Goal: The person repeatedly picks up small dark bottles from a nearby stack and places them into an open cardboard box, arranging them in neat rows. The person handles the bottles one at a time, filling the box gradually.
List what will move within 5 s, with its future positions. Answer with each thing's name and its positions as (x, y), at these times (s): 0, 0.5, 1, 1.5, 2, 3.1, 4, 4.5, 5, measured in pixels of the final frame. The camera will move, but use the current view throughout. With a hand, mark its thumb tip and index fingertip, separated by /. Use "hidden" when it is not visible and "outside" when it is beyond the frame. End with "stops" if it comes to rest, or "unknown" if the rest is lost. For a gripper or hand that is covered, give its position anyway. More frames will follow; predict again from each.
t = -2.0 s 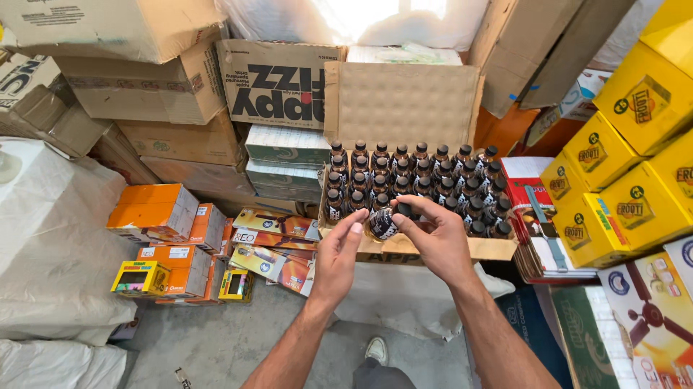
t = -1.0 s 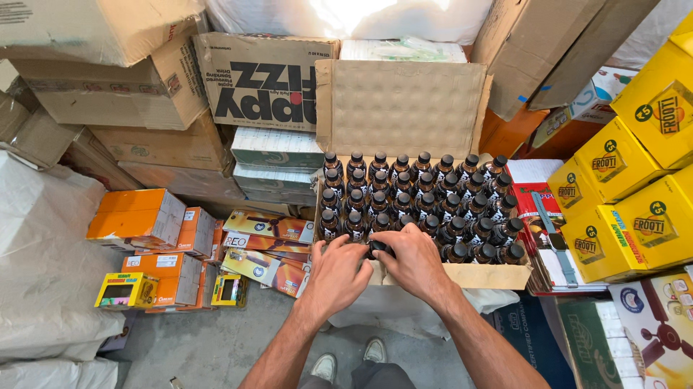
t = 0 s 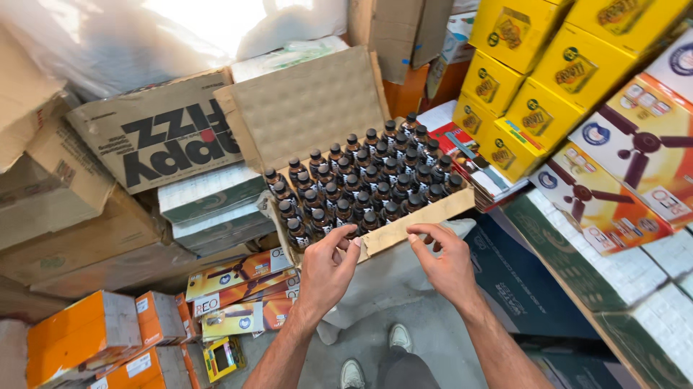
left hand: (356, 243)/(355, 228) (505, 292)/(499, 301) outside outside outside outside outside outside outside
right hand: (413, 238)/(406, 230) (569, 328)/(581, 371) outside outside outside outside outside outside outside

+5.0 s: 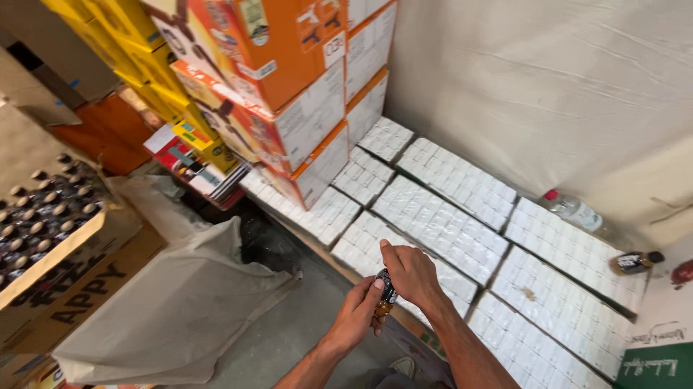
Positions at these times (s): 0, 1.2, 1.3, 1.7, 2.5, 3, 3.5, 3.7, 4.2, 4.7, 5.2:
small dark Appy Fizz bottle: (383, 294) outside outside outside outside outside stops
left hand: (380, 281)/(394, 285) outside outside outside outside outside (61, 316)/(85, 263) (160, 331)/(177, 270) (384, 299)/(397, 265) (504, 275)/(513, 280) (582, 272)/(589, 279)
right hand: (383, 242)/(402, 271) outside outside outside outside outside (154, 293)/(168, 266) (237, 307)/(267, 281) (483, 350)/(521, 332) (551, 346)/(564, 335) (613, 301)/(615, 294)

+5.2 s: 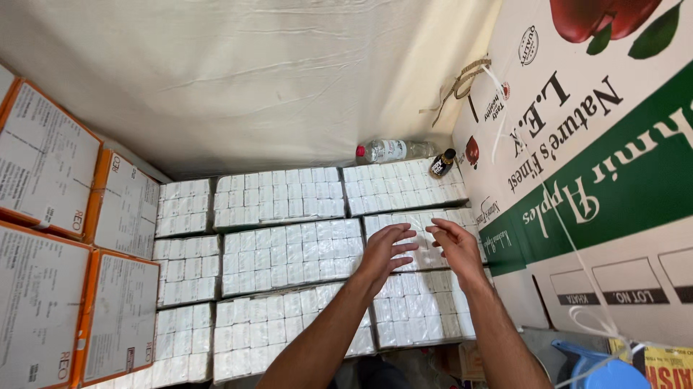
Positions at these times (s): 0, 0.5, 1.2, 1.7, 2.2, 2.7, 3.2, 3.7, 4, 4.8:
small dark Appy Fizz bottle: (442, 164) (439, 165) (404, 211) (306, 264) outside outside outside outside outside outside
left hand: (400, 228)/(410, 225) (418, 172)/(423, 181) (391, 199)/(402, 205) (296, 290)/(296, 266) outside outside outside outside outside outside
right hand: (433, 230)/(432, 220) (444, 157)/(458, 142) (421, 189)/(419, 179) (306, 241)/(294, 233) outside outside outside unknown

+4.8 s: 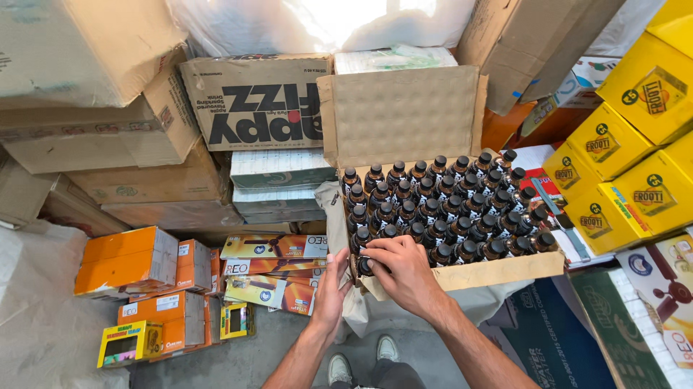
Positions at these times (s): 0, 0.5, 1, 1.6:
small dark Appy Fizz bottle: (365, 266) (372, 265) (379, 265) hidden
left hand: (329, 257)/(348, 247) (367, 254)/(366, 231) (437, 281)/(450, 260) (457, 274)/(440, 228)
right hand: (371, 262)/(361, 252) (426, 297)/(389, 260) (449, 254)/(439, 227) (455, 269)/(451, 227)

